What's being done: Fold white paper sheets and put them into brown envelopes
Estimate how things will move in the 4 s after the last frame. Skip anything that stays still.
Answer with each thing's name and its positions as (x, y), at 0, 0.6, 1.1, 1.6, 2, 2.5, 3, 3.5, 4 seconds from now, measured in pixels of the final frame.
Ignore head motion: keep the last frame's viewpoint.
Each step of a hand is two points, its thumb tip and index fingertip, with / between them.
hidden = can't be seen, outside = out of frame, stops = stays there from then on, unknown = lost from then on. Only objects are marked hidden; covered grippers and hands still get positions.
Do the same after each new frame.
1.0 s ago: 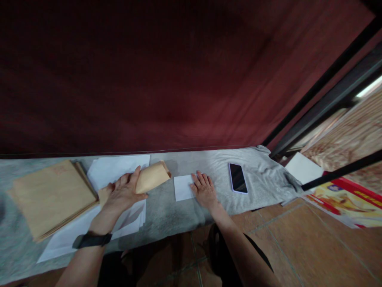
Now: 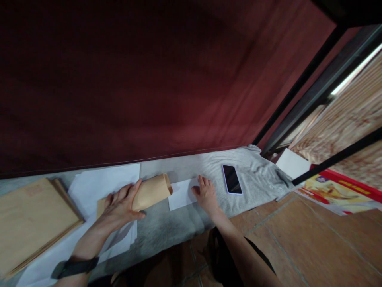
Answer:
brown envelope: (137, 197) (139, 196) (142, 193) (144, 191) (156, 192) (162, 193) stops
small folded white paper: (184, 193) (187, 190) (188, 179) (190, 183) (190, 187) (193, 186) hidden hidden hidden
left hand: (140, 211)/(139, 182) (140, 211)/(140, 182) (145, 207)/(144, 177) (148, 203)/(147, 175) (157, 205)/(158, 177) (164, 207)/(164, 177) stops
right hand: (193, 189)/(198, 177) (197, 187)/(198, 185) (199, 177)/(198, 178) (198, 179)/(197, 180) (190, 181)/(191, 188) (191, 180)/(191, 187) (183, 186)/(181, 194) (188, 189)/(186, 192) (188, 189)/(189, 182)

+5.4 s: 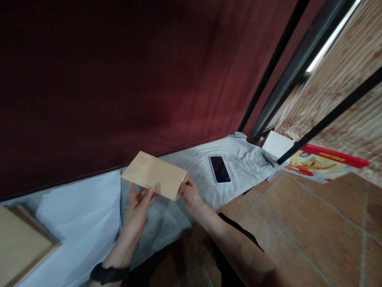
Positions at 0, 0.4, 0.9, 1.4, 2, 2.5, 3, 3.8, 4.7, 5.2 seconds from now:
brown envelope: (155, 175) (152, 178) (163, 183) (162, 186) stops
left hand: (151, 189)/(137, 181) (159, 190)/(156, 184) unknown
right hand: (177, 184)/(177, 181) (176, 190)/(172, 185) (180, 195)/(181, 196) (168, 208)/(166, 192) (168, 207)/(167, 192) (179, 201)/(171, 198) (181, 205)/(173, 200) (168, 230)/(164, 213) (179, 217)/(178, 204) (179, 210)/(177, 207)

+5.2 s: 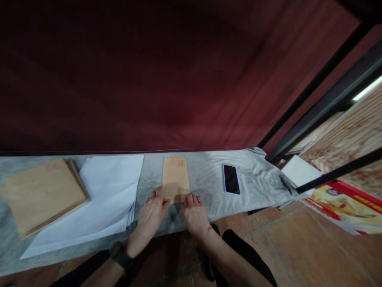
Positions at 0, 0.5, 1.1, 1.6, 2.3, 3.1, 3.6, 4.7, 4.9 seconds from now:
brown envelope: (175, 179) (177, 175) (181, 168) (175, 179) stops
left hand: (167, 200)/(163, 191) (173, 196)/(174, 187) (183, 192)/(182, 195) (173, 199)/(167, 203) (169, 189)/(169, 191) (184, 177)/(185, 168) (184, 208)/(188, 193) (174, 217)/(174, 207) (172, 212)/(175, 207)
right hand: (185, 205)/(183, 202) (183, 203)/(184, 197) (184, 187)/(180, 195) (183, 197)/(178, 202) (175, 212)/(176, 194) (181, 209)/(177, 197) (194, 193)/(187, 194) (187, 213)/(186, 196) (180, 221)/(180, 201)

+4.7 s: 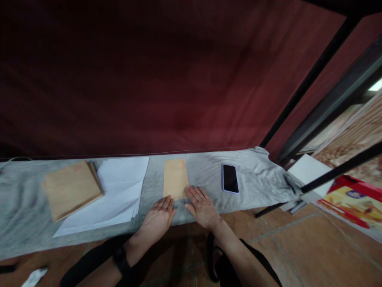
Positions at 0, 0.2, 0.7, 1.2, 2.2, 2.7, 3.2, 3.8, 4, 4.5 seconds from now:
brown envelope: (176, 179) (176, 179) (176, 179) (176, 179) (176, 179) (176, 179) (176, 177) (199, 167) (204, 170) (206, 174)
left hand: (174, 211)/(175, 203) (172, 207)/(175, 203) (185, 182)/(186, 173) (185, 186)/(186, 177) (183, 219)/(182, 198) (182, 220)/(181, 199) (183, 213)/(181, 196) (185, 206)/(186, 191) (185, 209)/(188, 196) (185, 209)/(188, 198)
right hand: (185, 208)/(184, 193) (178, 215)/(179, 197) (181, 214)/(179, 198) (184, 210)/(181, 197) (183, 212)/(183, 197) (190, 207)/(189, 195) (191, 193)/(190, 191) (209, 181)/(210, 182) (217, 185)/(216, 181) (220, 190)/(221, 184)

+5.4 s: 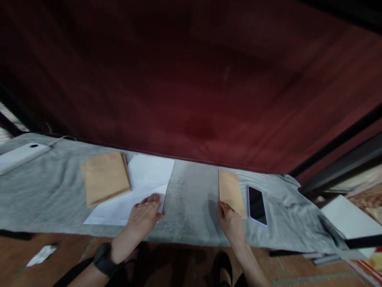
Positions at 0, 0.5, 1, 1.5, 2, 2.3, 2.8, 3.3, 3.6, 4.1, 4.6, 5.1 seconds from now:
white paper sheet: (138, 193) (160, 199) (189, 198) stops
left hand: (157, 213)/(159, 198) (178, 212)/(183, 209) (202, 213)/(201, 207) (184, 200)/(184, 189) (193, 206)/(198, 193) (187, 201)/(187, 188) (185, 204)/(178, 189) (189, 217)/(193, 201) (187, 214)/(183, 196) (201, 206)/(203, 191) (197, 174)/(193, 166) (193, 192)/(193, 181)
right hand: (221, 208)/(217, 205) (203, 202)/(197, 201) (211, 199)/(209, 194) (211, 199)/(209, 191) (197, 201)/(196, 191) (195, 202)/(198, 190) (201, 206)/(207, 193) (194, 216)/(198, 200) (200, 217)/(207, 200) stops

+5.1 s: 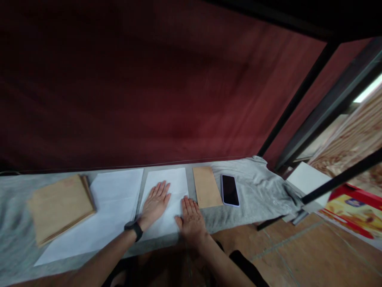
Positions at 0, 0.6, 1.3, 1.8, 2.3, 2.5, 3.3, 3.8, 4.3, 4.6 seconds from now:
white paper sheet: (165, 201) (165, 201) (165, 199) (166, 204) (167, 194) (167, 192) (168, 193) stops
left hand: (169, 196)/(168, 185) (168, 239)/(173, 221) (149, 233)/(157, 224) (141, 228)/(139, 233) (148, 193)/(147, 197) (148, 190)/(148, 191) (149, 193)/(146, 184) (149, 194)/(150, 188) (169, 194)/(170, 186) (174, 194)/(171, 184)
right hand: (176, 216)/(182, 201) (169, 232)/(170, 213) (191, 221)/(182, 219) (191, 209)/(194, 218) (190, 188)/(189, 195) (189, 187)/(188, 192) (189, 192)/(188, 185) (169, 197)/(171, 186) (172, 199)/(171, 187) (175, 198)/(172, 186)

